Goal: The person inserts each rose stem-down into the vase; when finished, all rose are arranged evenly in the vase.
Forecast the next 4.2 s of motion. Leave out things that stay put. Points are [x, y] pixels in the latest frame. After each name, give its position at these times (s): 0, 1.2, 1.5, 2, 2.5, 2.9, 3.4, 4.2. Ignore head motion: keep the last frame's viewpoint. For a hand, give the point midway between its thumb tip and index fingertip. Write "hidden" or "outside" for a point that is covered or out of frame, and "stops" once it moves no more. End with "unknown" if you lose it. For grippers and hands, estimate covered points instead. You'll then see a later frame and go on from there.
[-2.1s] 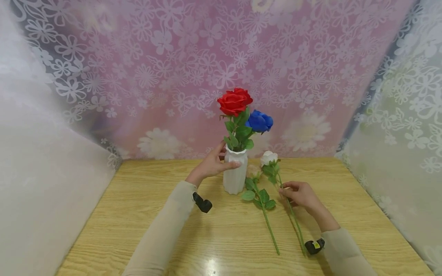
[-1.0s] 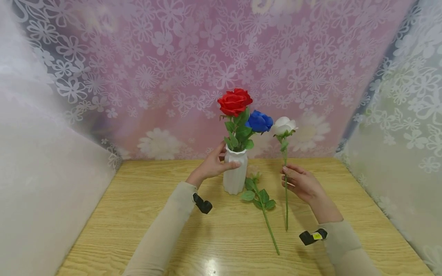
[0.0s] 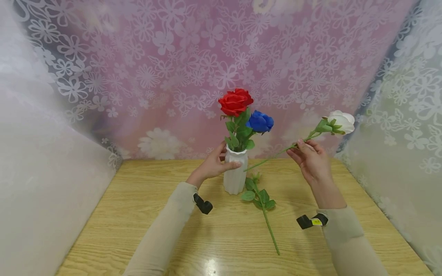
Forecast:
white rose: [340, 123] [348, 100] [316, 98] [304, 100] [278, 112] [280, 119] [282, 99] [271, 109]
right hand: [303, 141] [286, 125] [269, 131] [261, 132] [249, 142] [249, 139] [256, 133] [253, 141]

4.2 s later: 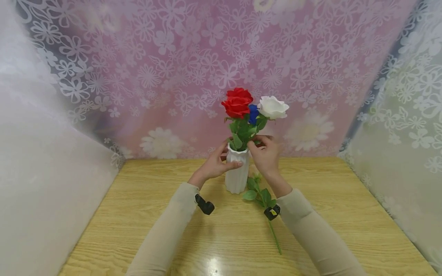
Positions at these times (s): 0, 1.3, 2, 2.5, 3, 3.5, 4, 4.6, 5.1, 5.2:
white rose: [273, 108] [268, 119] stops
peach rose: [255, 171] [255, 171] [255, 171] [257, 171] [260, 173] [259, 174] [272, 157] [297, 126] [337, 118] [342, 116]
right hand: [255, 141] [256, 141] [269, 178] [268, 196] [269, 198] [271, 197] [274, 183] [282, 158] [298, 134] [301, 130]

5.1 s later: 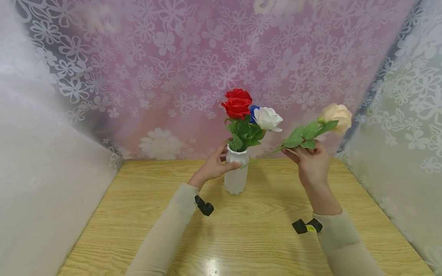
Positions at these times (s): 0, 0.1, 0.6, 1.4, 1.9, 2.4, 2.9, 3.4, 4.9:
peach rose: [336, 119] [341, 117] [331, 109] [275, 109] [261, 110] [261, 112] [253, 106] [236, 119] [246, 126]
right hand: [298, 135] [300, 131] [288, 127] [255, 138] [250, 140] [250, 138] [247, 138] [243, 145] [245, 145]

